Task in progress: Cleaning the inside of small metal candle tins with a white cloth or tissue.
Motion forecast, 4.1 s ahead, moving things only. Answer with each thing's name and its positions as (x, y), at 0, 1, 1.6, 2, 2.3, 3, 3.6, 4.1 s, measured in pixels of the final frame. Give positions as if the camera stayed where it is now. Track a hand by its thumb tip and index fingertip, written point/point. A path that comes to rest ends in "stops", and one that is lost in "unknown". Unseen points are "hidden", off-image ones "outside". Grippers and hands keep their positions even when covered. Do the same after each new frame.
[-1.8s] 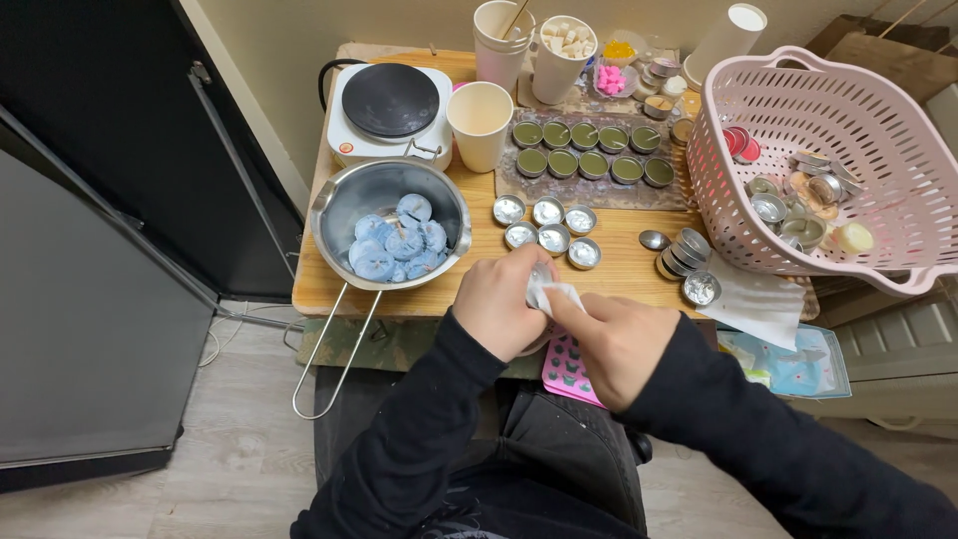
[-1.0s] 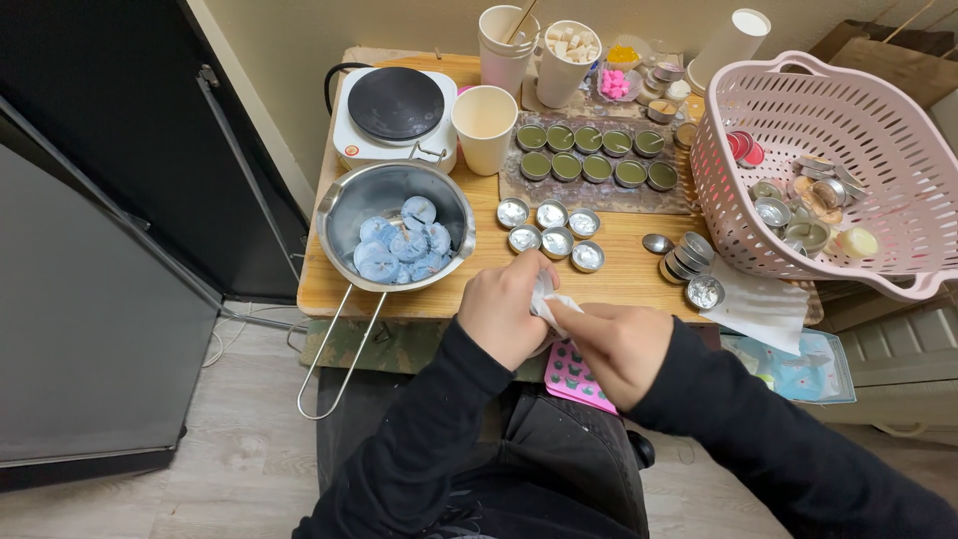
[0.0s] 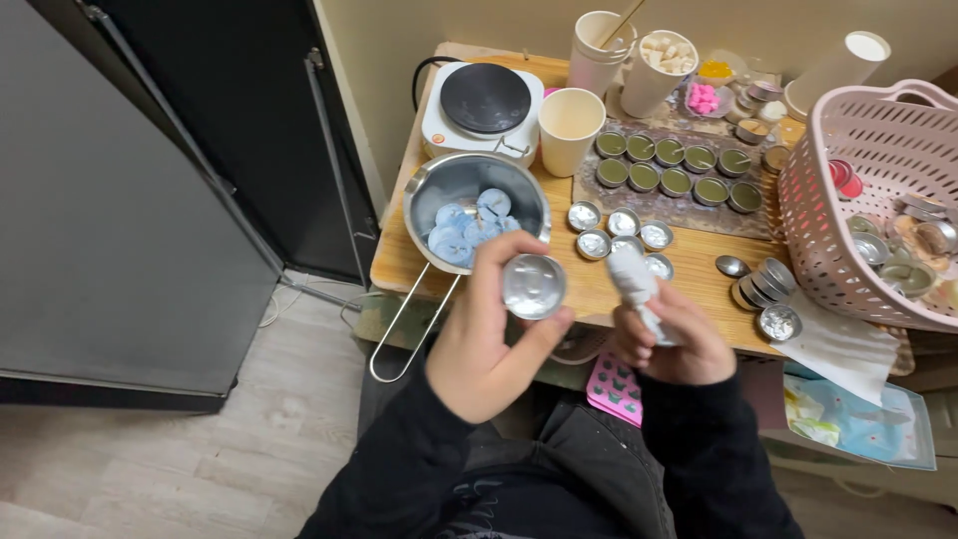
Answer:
crumpled white tissue: (635, 281) (767, 324) (816, 352) (848, 370) (843, 370) (840, 367) (799, 324) (722, 307)
small metal candle tin: (533, 286) (612, 296) (610, 291) stops
small metal candle tin: (778, 275) (778, 275) (778, 275) (782, 288) (781, 287) (783, 298) (773, 305) (658, 295)
left hand: (564, 313)/(541, 246) (621, 318)/(612, 268) (695, 313)/(686, 279) (787, 318)/(749, 278) (785, 313)/(767, 272) (784, 300)/(774, 283) (763, 291)/(777, 279) (675, 325)/(683, 279)
right hand: (660, 299)/(621, 282) (786, 347)/(758, 322) (836, 379)/(809, 345) (866, 399)/(842, 368) (861, 396)/(838, 366) (859, 396)/(834, 367) (816, 351)/(791, 314) (741, 330)/(713, 298)

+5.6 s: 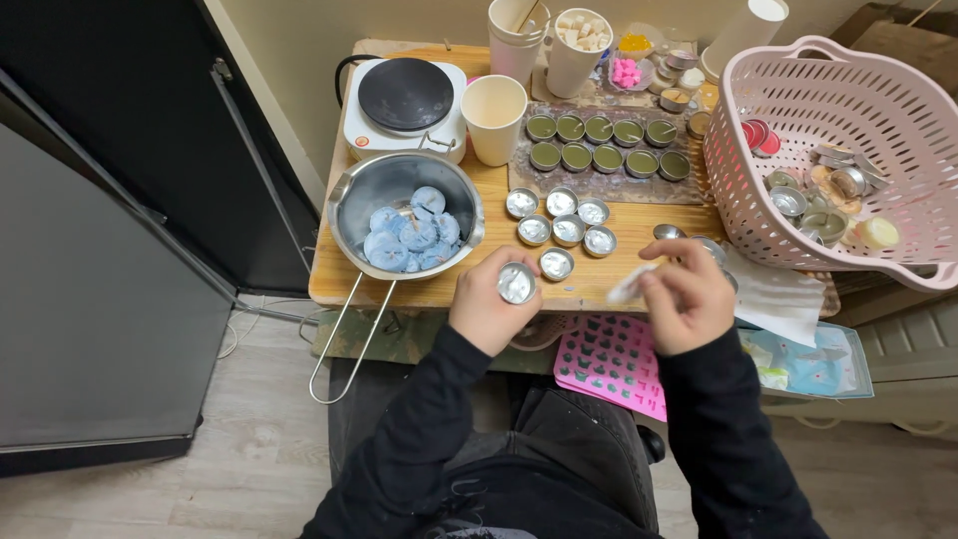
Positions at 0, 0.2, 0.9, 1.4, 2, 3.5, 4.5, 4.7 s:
crumpled white tissue: (629, 284) (603, 324) (575, 348) (462, 250) (545, 271) (538, 298) (533, 306) (535, 311)
small metal candle tin: (515, 283) (509, 296) (501, 304) (482, 307) (511, 302) (537, 308) stops
left hand: (537, 288)/(530, 272) (533, 303)/(523, 287) (528, 312)/(517, 295) (509, 315)/(498, 295) (543, 313)/(529, 286) (553, 319)/(557, 290) (550, 306)/(552, 279) (548, 300)/(544, 278)
right hand: (650, 279)/(638, 279) (587, 300)/(594, 284) (577, 319)/(569, 304) (442, 215)/(443, 201) (563, 269)/(549, 249) (541, 302)/(535, 287) (554, 312)/(551, 304) (542, 314)/(541, 308)

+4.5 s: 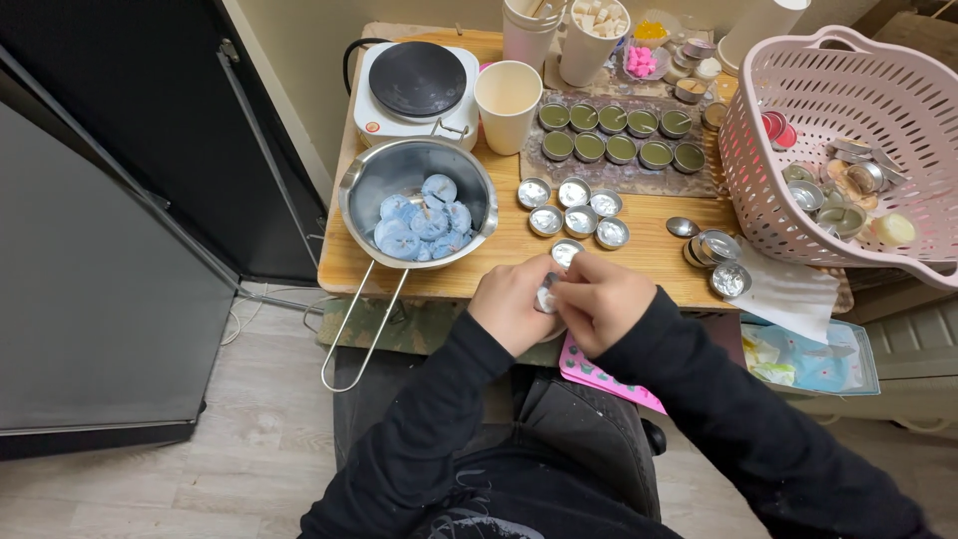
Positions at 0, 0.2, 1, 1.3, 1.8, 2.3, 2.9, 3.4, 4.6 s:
crumpled white tissue: (545, 299) (546, 304) (677, 295) (698, 303) (718, 306) (673, 310) (644, 306) (654, 312) (771, 332)
small metal candle tin: (546, 298) (552, 296) (593, 290) (629, 269) (629, 269) (622, 264) stops
left hand: (561, 300)/(565, 272) (559, 294)/(557, 271) (615, 303)/(584, 270) (645, 286)/(615, 241) (635, 297)/(612, 243) (536, 294)/(538, 278) (531, 311)/(531, 285) (523, 274)/(526, 260) (724, 277)/(689, 247)
right hand: (566, 306)/(563, 297) (553, 307)/(552, 301) (682, 291)/(666, 295) (707, 293)/(694, 298) (729, 294)/(712, 300) (685, 303)/(665, 297) (654, 298)/(633, 294) (663, 300)/(639, 293) (786, 326)/(771, 314)

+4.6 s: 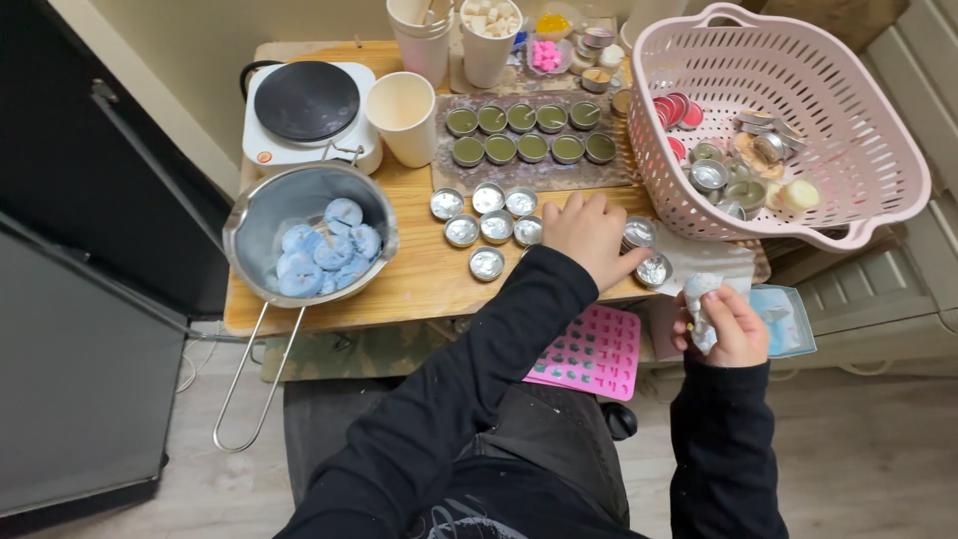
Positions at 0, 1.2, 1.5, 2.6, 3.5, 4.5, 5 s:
crumpled white tissue: (700, 304) (557, 294) (517, 317) (488, 316) (485, 318) hidden hidden
small metal candle tin: (638, 232) (522, 296) (503, 307) (495, 318) (493, 317) (491, 301) (490, 293)
left hand: (645, 259)/(610, 233) (537, 321)/(543, 272) (530, 328)/(516, 281) (512, 327)/(519, 295) (512, 332)/(515, 309) (505, 307)/(501, 287) (508, 306)/(503, 279)
right hand: (713, 296)/(699, 287) (567, 295)/(574, 278) (527, 316)/(517, 291) (497, 311)/(492, 288) (494, 316)/(489, 297) (494, 318)/(479, 306) (497, 319)/(484, 316)

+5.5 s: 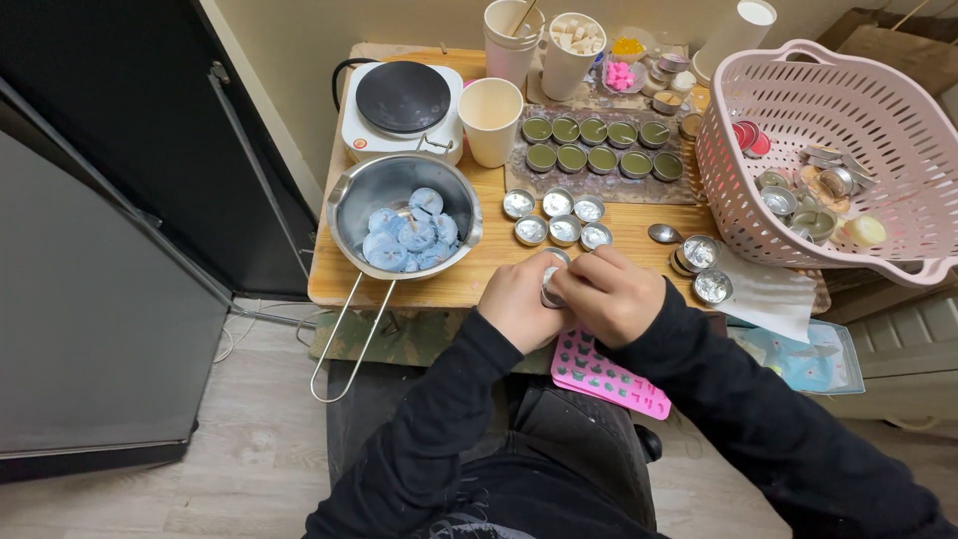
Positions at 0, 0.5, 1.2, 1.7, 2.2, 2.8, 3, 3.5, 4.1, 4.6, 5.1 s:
crumpled white tissue: hidden hidden (561, 307) (570, 299) (607, 291) (585, 298) (576, 301) (574, 290) (529, 192) (453, 218) (464, 203)
small metal candle tin: (554, 286) (551, 292) (558, 294) (555, 282) (550, 281) (567, 288) (569, 284) (557, 270) (521, 278) (508, 275) (509, 277)
left hand: (577, 306)/(564, 276) (577, 315)/(565, 282) (553, 297)/(556, 275) (560, 285)/(556, 263) (570, 306)/(561, 261) (574, 309)/(575, 261) (562, 305)/(574, 258) (557, 288)/(558, 243) (550, 288)/(528, 259) (537, 286)/(514, 256) (538, 291)/(515, 260)
right hand: (576, 291)/(557, 273) (580, 308)/(549, 274) (566, 299)/(566, 298) (578, 286)/(564, 294) (623, 273)/(600, 279) (587, 313)/(568, 293) (576, 306)/(569, 295) (572, 273)/(563, 277) (540, 176)/(529, 179) (455, 211)/(464, 201) (479, 214)/(483, 204)

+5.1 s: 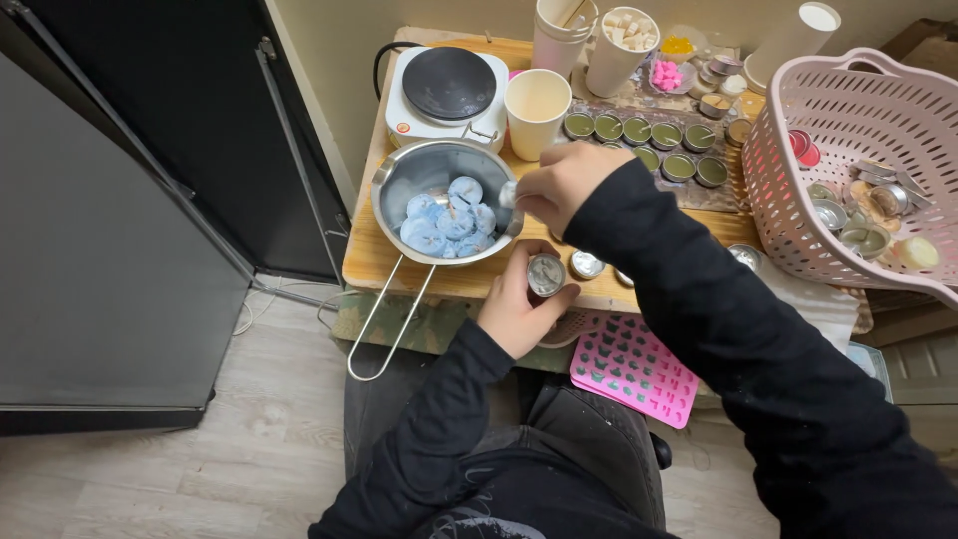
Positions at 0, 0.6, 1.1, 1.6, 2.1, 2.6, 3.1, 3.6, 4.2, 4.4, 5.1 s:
crumpled white tissue: (510, 195) (736, 297) (765, 342) (718, 332) (561, 311) (527, 305) (521, 306) stops
small metal candle tin: (545, 274) (656, 295) (671, 281) stops
steel melting pot with blue wax: (446, 202) (446, 202) (446, 202) (446, 202) (448, 213) (407, 125) (435, 54) (436, 48) stops
left hand: (574, 291)/(552, 257) (672, 324)/(665, 275) (678, 300)/(673, 260) (620, 363)/(604, 276) (428, 309)/(388, 306) (339, 240)/(330, 236) (372, 140)/(357, 134) (380, 132)/(342, 96) (476, 160)/(448, 188) (476, 166)/(447, 176) (473, 172)/(444, 164)
right hand: (525, 207)/(529, 197) (756, 293)/(748, 286) (791, 338)/(780, 326) (743, 327)/(731, 314) (578, 297)/(568, 289) (542, 294)/(532, 293) (533, 295)/(528, 295) stops

